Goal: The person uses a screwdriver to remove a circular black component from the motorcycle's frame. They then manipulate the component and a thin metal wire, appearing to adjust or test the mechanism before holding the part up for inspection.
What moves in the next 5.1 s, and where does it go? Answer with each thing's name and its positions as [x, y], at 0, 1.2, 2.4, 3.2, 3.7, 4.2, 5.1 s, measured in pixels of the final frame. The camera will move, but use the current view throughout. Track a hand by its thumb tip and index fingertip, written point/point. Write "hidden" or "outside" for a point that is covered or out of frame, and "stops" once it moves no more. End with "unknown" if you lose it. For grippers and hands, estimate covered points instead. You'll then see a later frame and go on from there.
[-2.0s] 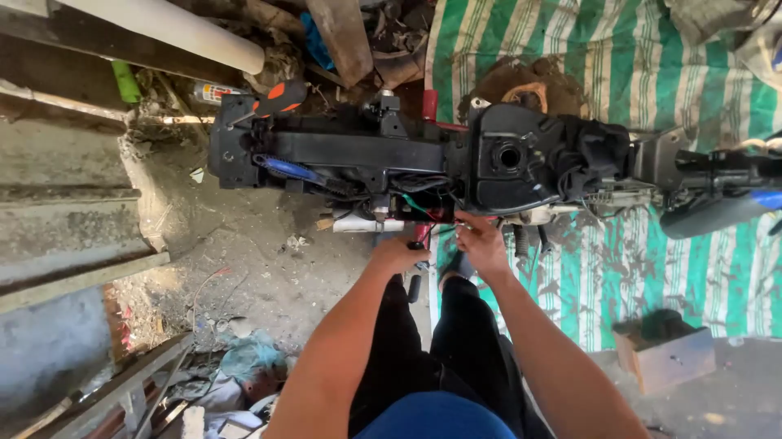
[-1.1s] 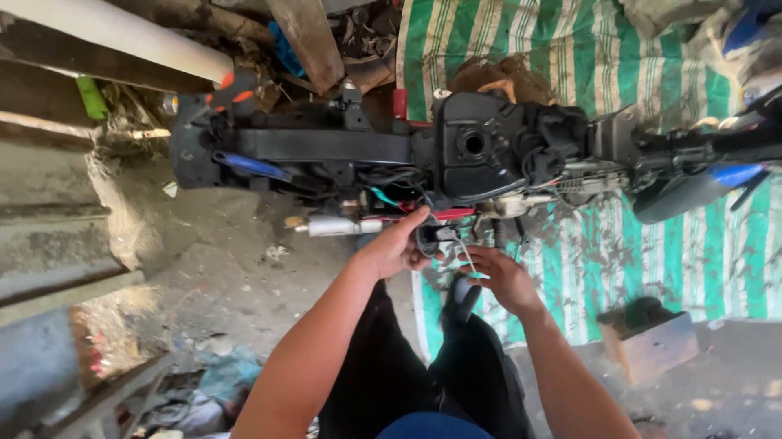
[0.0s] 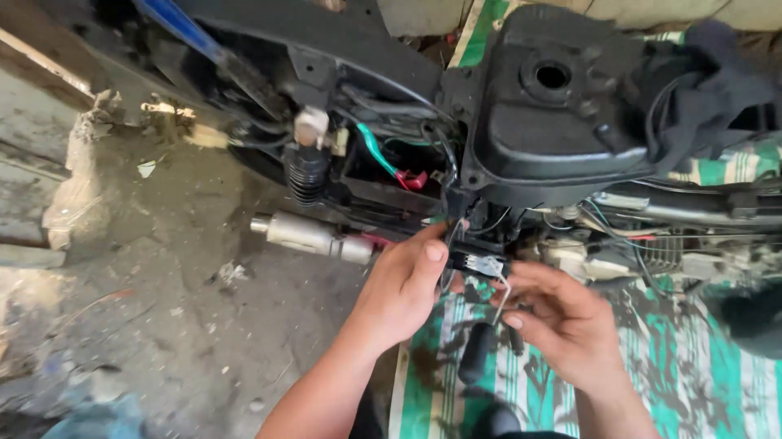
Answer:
left hand: [435, 239]/[452, 288] [455, 318]/[452, 241] [456, 321]/[460, 248] [451, 312]/[455, 245] [432, 264]/[444, 242] [436, 262]/[440, 237] [439, 270]/[445, 240]
right hand: [510, 319]/[515, 268] [487, 301]/[475, 281] [483, 346]/[465, 296] [483, 346]/[458, 294] [500, 322]/[483, 295] [517, 291]/[504, 275] [511, 282]/[502, 283]

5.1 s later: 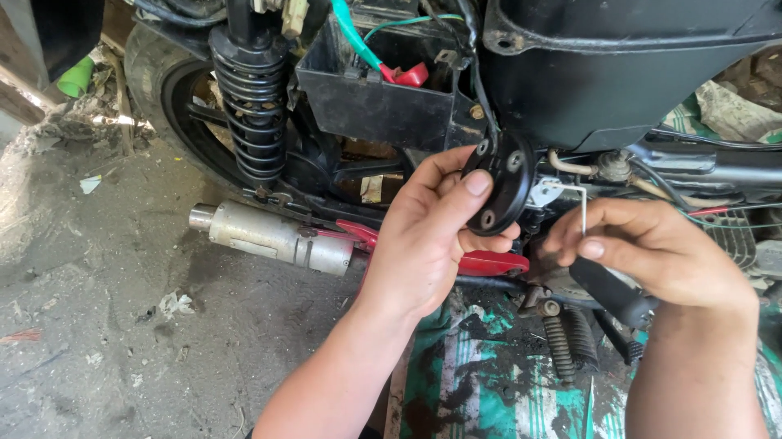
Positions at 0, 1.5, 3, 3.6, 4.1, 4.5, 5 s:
black fuel level sender with wire arm and float: [525, 189] [435, 157] [519, 180] [539, 175] [558, 165] stops
left hand: [480, 180]/[484, 160] [417, 184]/[381, 100] [497, 211]/[459, 135] [479, 212]/[488, 131] [498, 225]/[516, 186] [512, 230]/[527, 190] [514, 231]/[525, 190]
right hand: [582, 244]/[565, 255] [440, 258]/[446, 240] [502, 232]/[487, 200] [545, 204]/[497, 179] [565, 190]/[519, 173] [566, 191]/[522, 173] [564, 198]/[519, 178]

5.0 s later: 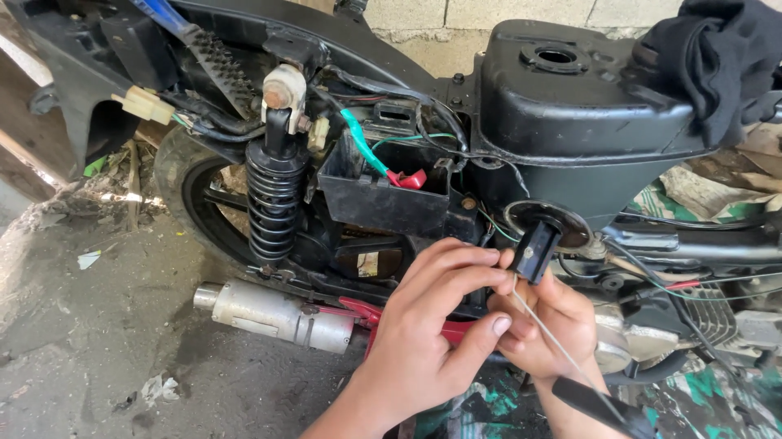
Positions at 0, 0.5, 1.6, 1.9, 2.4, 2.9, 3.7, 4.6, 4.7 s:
black fuel level sender with wire arm and float: [535, 251] [517, 266] [506, 273] [506, 270] [503, 271] [505, 271] [476, 270] [452, 277] [453, 278]
left hand: [500, 311]/[506, 275] [505, 306]/[498, 253] [490, 297]/[484, 271] [486, 292]/[482, 272] [485, 297]/[479, 276] [498, 297]/[484, 258] [480, 292]/[431, 219] [440, 298]/[429, 225] [439, 298]/[429, 226]
right hand: [544, 275]/[502, 257] [521, 288]/[487, 279] [510, 294]/[479, 278] [511, 292]/[475, 294] [508, 291]/[481, 269] [509, 292]/[477, 293] [482, 289]/[475, 268] [493, 313]/[497, 294] [498, 312]/[501, 294]

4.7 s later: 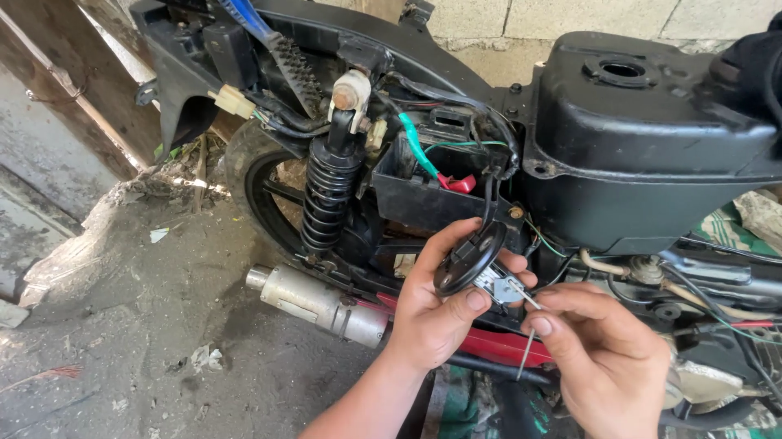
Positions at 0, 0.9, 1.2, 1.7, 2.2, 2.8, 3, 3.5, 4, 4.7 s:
black fuel level sender with wire arm and float: [495, 280] [496, 281] [497, 283] [494, 281] [504, 282] [506, 284] [506, 286] [504, 283] [488, 274] [478, 271]
left hand: [480, 298]/[476, 229] [483, 293]/[483, 223] [485, 294]/[485, 224] [477, 293]/[480, 222] [490, 294]/[486, 224] [500, 296]/[484, 218] [501, 297]/[486, 221] [490, 295]/[474, 217] [467, 290]/[459, 209] [457, 281]/[455, 205]
right hand: [537, 320]/[543, 302] [531, 322]/[523, 310] [534, 330]/[520, 319] [553, 326]/[539, 312] [541, 363]/[527, 344] [514, 379]/[499, 343] [516, 382]/[501, 346] [506, 390]/[481, 350] [489, 421]/[458, 338] outside/[439, 340]

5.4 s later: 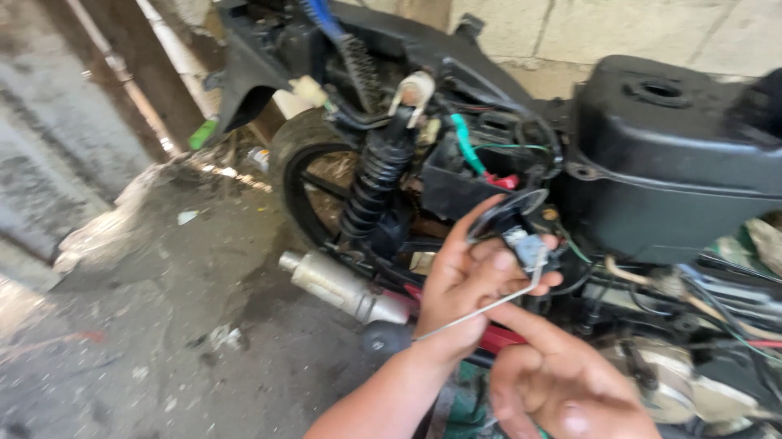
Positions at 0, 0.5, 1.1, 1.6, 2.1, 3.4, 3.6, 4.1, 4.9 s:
black fuel level sender with wire arm and float: [523, 246] [523, 243] [533, 246] [529, 242] [524, 241] [530, 236] [549, 251] [579, 274] [594, 269]
left hand: [507, 256]/[500, 203] [503, 254]/[502, 203] [514, 259]/[503, 204] [509, 256]/[502, 202] [503, 254]/[497, 200] [516, 256]/[502, 200] [535, 264]/[518, 212] [566, 276]/[546, 219] [601, 280]/[568, 216]
right hand: [573, 415]/[489, 306] [523, 377]/[516, 301] [492, 353]/[503, 302] [548, 416]/[500, 311] [595, 382]/[524, 294] [493, 382]/[522, 323] [449, 428]/[486, 337] [489, 427]/[502, 372] outside/[616, 415]

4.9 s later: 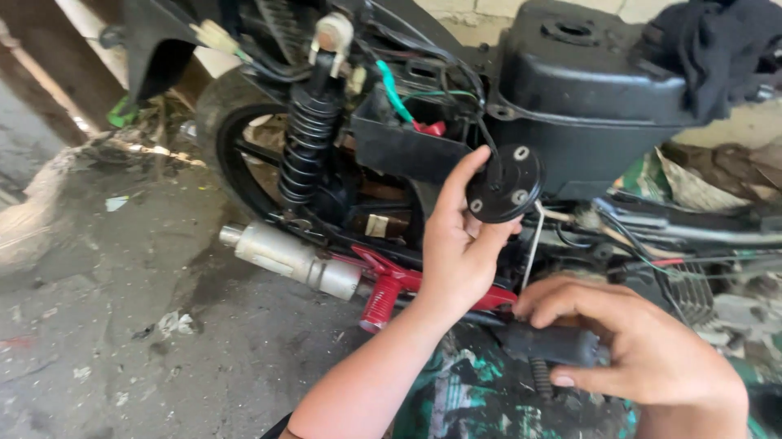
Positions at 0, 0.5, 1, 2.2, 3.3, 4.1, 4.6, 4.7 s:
black fuel level sender with wire arm and float: [511, 201] [502, 197] [498, 194] [503, 190] [519, 205] [541, 195] [553, 187] [560, 182]
left hand: [517, 211]/[487, 154] [504, 209]/[479, 157] [498, 203]/[469, 151] [489, 200]/[460, 148] [589, 346]/[592, 315] [585, 338]/[590, 313] [588, 329]/[593, 307] [585, 326]/[596, 312]
right hand: [546, 368]/[533, 331] [528, 304]/[516, 294] [527, 303]/[521, 296] [539, 315]/[497, 303] [616, 309]/[573, 311] [634, 350]/[600, 315] [625, 332]/[603, 311] [630, 330]/[608, 316]

